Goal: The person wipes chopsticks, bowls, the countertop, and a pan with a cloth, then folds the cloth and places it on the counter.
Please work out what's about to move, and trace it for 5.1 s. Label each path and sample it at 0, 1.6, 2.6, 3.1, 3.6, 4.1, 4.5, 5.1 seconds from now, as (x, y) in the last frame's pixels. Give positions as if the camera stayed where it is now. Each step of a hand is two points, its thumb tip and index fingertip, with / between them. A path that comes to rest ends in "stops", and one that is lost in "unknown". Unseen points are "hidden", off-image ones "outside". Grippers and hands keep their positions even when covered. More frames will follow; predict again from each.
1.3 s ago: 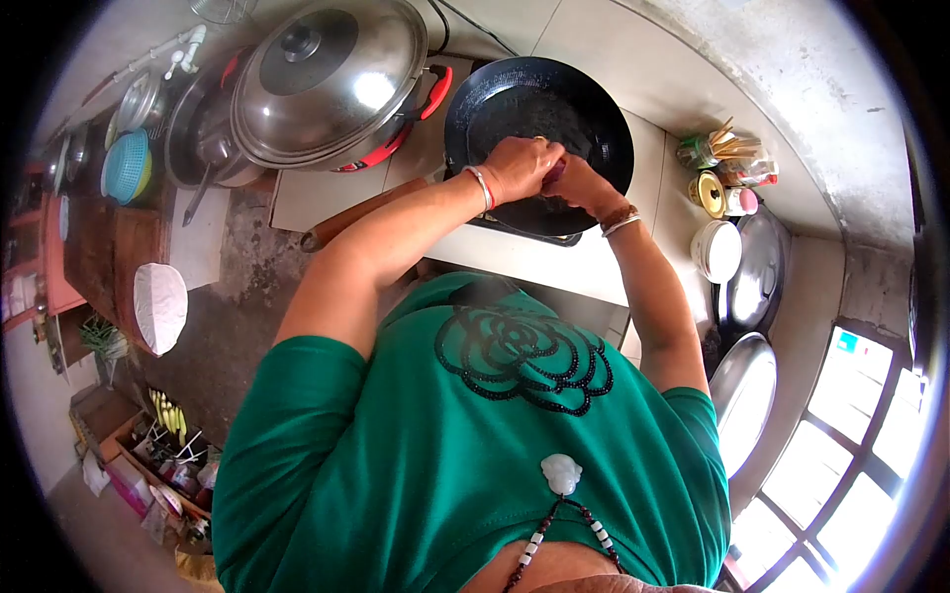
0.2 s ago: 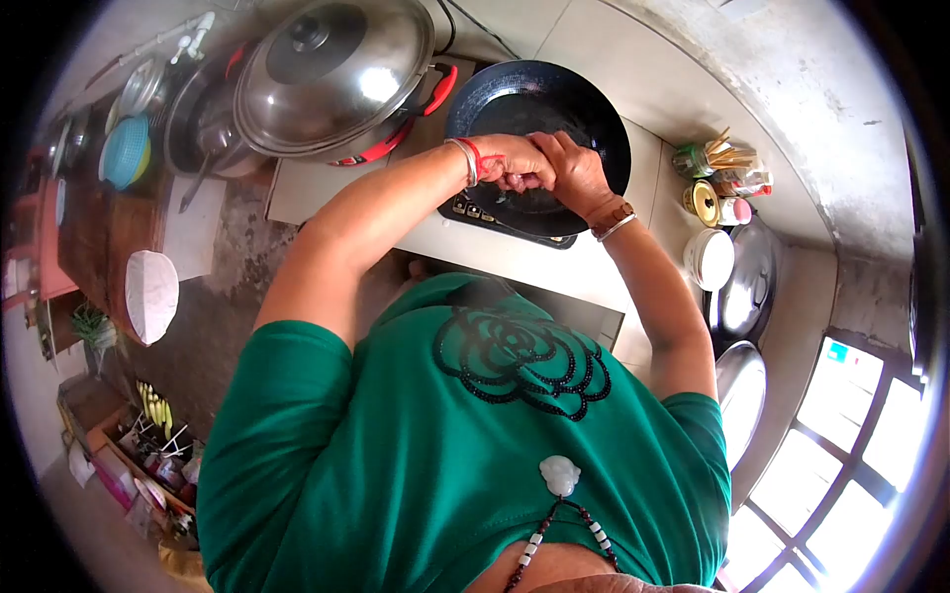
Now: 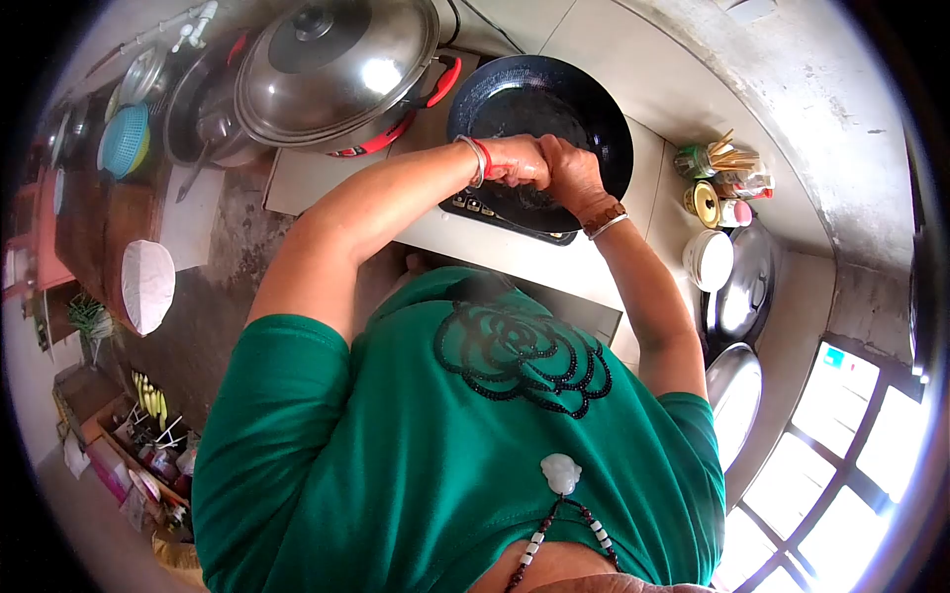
purple cloth: hidden (541, 138) (587, 351) (638, 336) (600, 260) (495, 253) (472, 243) (308, 183)
left hand: (541, 187)/(531, 182) (539, 141)/(535, 136) (568, 295)/(556, 282) (384, 292)/(380, 287) (379, 293)/(373, 289) (446, 272)/(461, 247) (433, 255)/(442, 231) (297, 189)/(291, 177)
right hand: (538, 163)/(544, 149) (550, 145)/(548, 143) (621, 347)/(625, 329) (655, 330)/(672, 328) (554, 271)/(561, 260) (465, 249)/(468, 228) (486, 270)/(481, 260) (490, 321)/(487, 312)

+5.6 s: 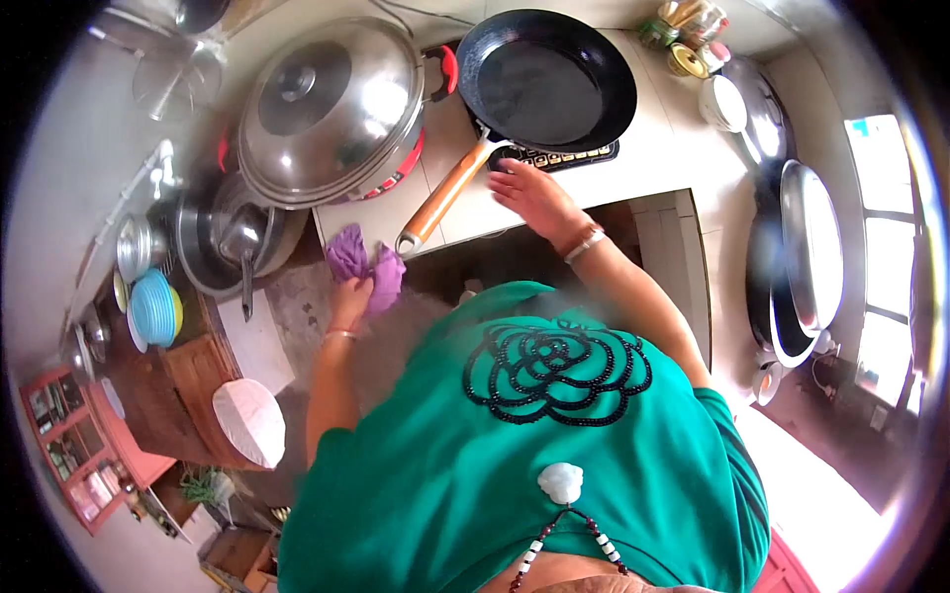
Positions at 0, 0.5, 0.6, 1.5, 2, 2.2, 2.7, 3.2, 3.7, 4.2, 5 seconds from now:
purple cloth: (365, 267) (370, 275) (374, 273) (431, 254) (436, 260) (445, 261) (435, 260) stops
black pan with wooden handle: (545, 82) (554, 81) (561, 88) (653, 310) (645, 385) (637, 396) (639, 407) (647, 390) (637, 355) (638, 353) (682, 308)
left hand: (370, 281)/(363, 287) (370, 278)/(371, 281) (377, 271)/(377, 273) (444, 242)/(433, 240) (446, 247)/(443, 253) (451, 249)/(448, 256) (438, 248)/(433, 252) (460, 238)/(452, 244) (454, 247)/(447, 254) stops
right hand: (517, 164)/(500, 165) (541, 154)/(550, 166) (562, 168)/(569, 179) (617, 409)/(617, 406) (583, 442)/(584, 441) (577, 445)/(577, 446) (597, 429)/(597, 433) (607, 407)/(604, 406) (607, 398)/(609, 398) (605, 402)/(602, 402) (642, 393)/(642, 396)

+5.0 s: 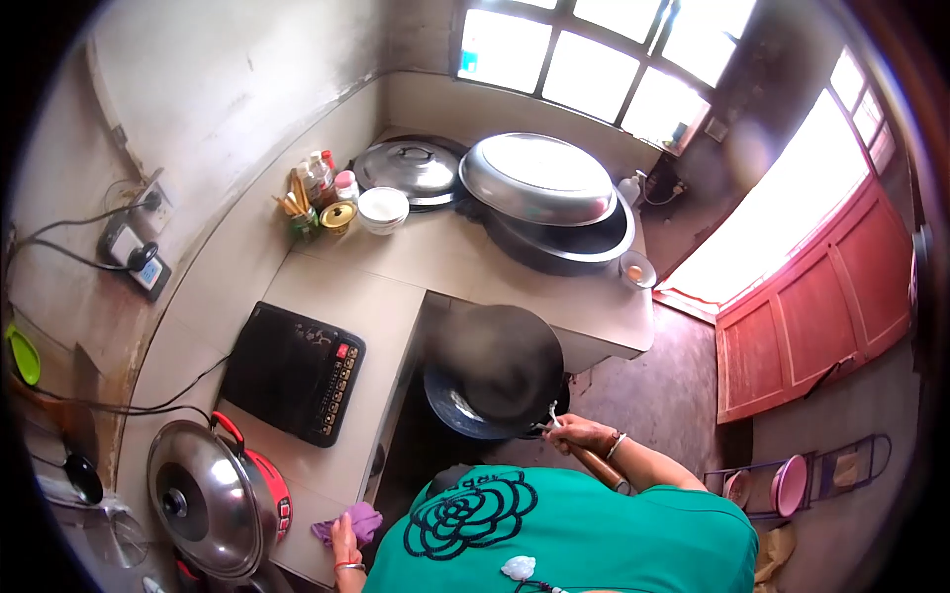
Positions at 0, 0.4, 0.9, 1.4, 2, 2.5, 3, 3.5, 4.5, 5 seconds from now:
purple cloth: (352, 523) (351, 529) (343, 533) (354, 516) (417, 477) (473, 419) (473, 391) (326, 328) (238, 357) (271, 394)
black pan with wooden handle: (493, 371) (369, 340) (301, 346) (273, 353) (282, 352) (282, 352) (273, 360) (266, 366) stops
left hand: (346, 512)/(354, 512) (345, 519)/(348, 517) (340, 529)/(340, 522) (343, 504)/(343, 499) (405, 465)/(419, 461) (351, 459)/(367, 456) (327, 461)/(339, 452) (311, 479)/(313, 466) (304, 477)/(285, 465) (302, 476)/(285, 467)
right hand: (546, 437)/(549, 438) (441, 407)/(446, 411) (340, 411)/(352, 416) (306, 416)/(313, 433) (436, 475)/(425, 470) (487, 409)/(480, 409) (490, 365)/(473, 369) (339, 291)/(318, 289) (247, 350)/(239, 353) (281, 378)/(273, 384)

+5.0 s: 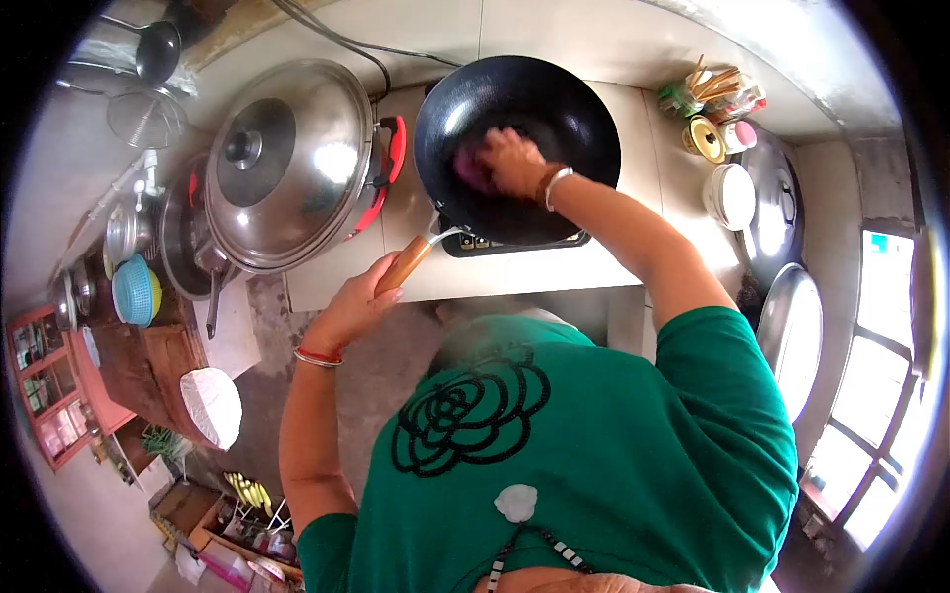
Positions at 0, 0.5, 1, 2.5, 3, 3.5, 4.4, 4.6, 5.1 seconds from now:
purple cloth: (473, 163) (479, 211) (549, 126) (577, 257) (468, 278) (322, 310) (260, 422) (249, 450) (257, 444)
left hand: (401, 293)/(398, 255) (401, 290)/(398, 254) (399, 288)/(397, 254) (357, 378)/(349, 366) (327, 445)/(320, 431) (325, 458)/(320, 448) (268, 427)/(268, 422) (253, 438)/(246, 426) (223, 427)/(209, 419)
right hand: (502, 168)/(487, 158) (500, 211)/(479, 203) (563, 138)/(553, 122) (568, 282)/(569, 257) (459, 290)/(463, 266) (326, 321)/(316, 312) (245, 433)/(238, 424) (249, 473)/(238, 467) (197, 496)/(194, 494)

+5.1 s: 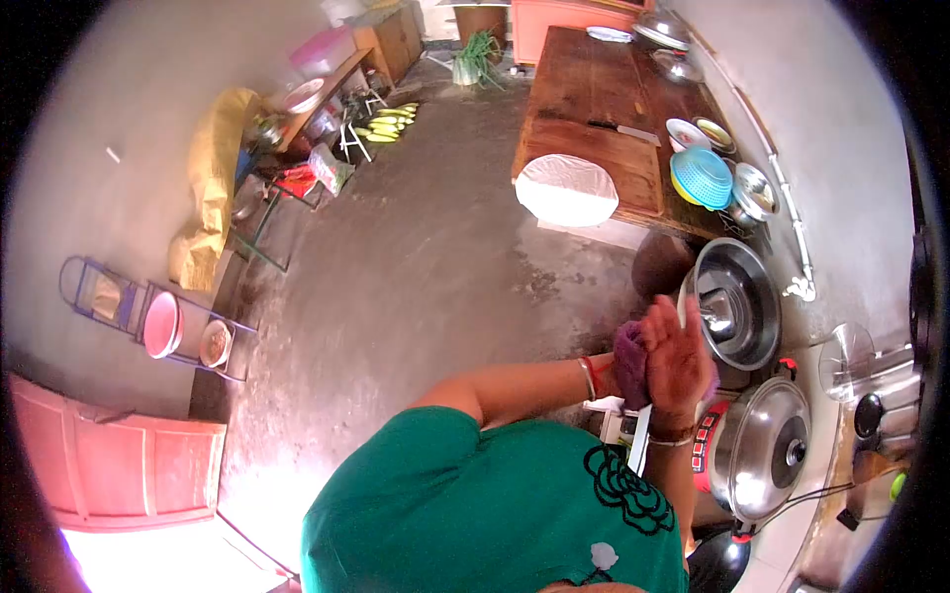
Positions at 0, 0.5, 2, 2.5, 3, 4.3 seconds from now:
purple cloth: (634, 363) (626, 348) (600, 440) (610, 494) (567, 564) outside
left hand: (679, 351)/(687, 332) (661, 351)/(678, 354) (636, 439)/(639, 431) (647, 492)/(657, 484) (610, 573)/(622, 566) outside
right hand: (704, 335)/(687, 300) (691, 306)/(691, 298) (630, 464)/(637, 456) (640, 554)/(639, 551) outside outside

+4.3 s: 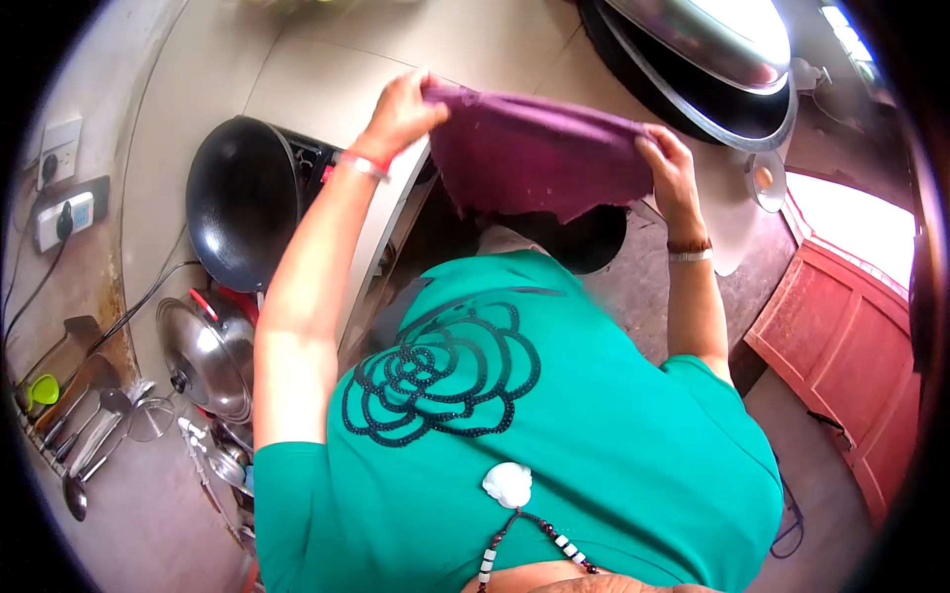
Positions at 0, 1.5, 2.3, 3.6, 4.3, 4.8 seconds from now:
purple cloth: (537, 153) (533, 85) stops
left hand: (441, 109)/(431, 86) (422, 393)/(417, 391) (555, 439)/(556, 434) (623, 382)/(622, 377) (614, 393)/(613, 389) (672, 355)/(676, 344)
right hand: (637, 140)/(632, 128) (475, 172)/(472, 169) (392, 394)/(392, 390) (517, 493)/(512, 488) (604, 495)/(601, 491) (652, 445)/(651, 443)

